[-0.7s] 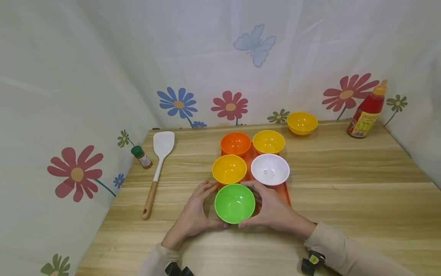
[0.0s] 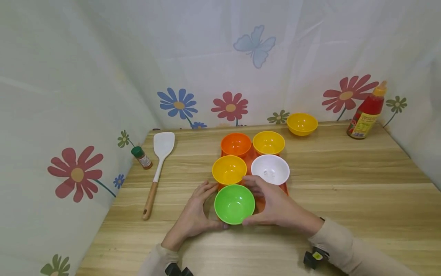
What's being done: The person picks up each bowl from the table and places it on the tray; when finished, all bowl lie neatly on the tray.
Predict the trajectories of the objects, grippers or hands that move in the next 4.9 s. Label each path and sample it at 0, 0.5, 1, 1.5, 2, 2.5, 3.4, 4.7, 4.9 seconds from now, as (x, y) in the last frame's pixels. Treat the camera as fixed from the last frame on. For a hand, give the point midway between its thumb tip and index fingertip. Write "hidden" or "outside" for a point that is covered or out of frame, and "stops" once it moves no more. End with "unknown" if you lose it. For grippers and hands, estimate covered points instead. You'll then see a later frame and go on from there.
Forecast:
yellow plastic bowl: (302, 124) (302, 124) (302, 124) (302, 124) (302, 124) (302, 124) (303, 123) (304, 120) (304, 114)
right hand: (237, 197) (255, 167) (284, 131) (304, 115) (311, 114) (311, 118) (301, 123) (299, 120) (299, 114)

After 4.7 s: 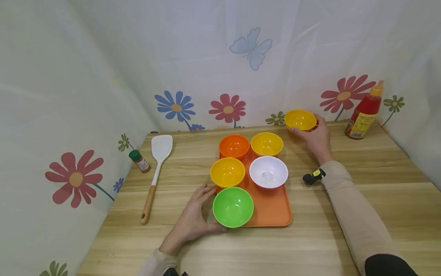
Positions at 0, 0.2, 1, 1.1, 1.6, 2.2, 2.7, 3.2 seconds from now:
yellow plastic bowl: (300, 121) (301, 115) (298, 116) (297, 122) (291, 155) (281, 199) (276, 208) (276, 208)
right hand: (297, 120) (297, 115) (296, 118) (294, 123) (288, 156) (278, 197) (274, 206) (274, 206)

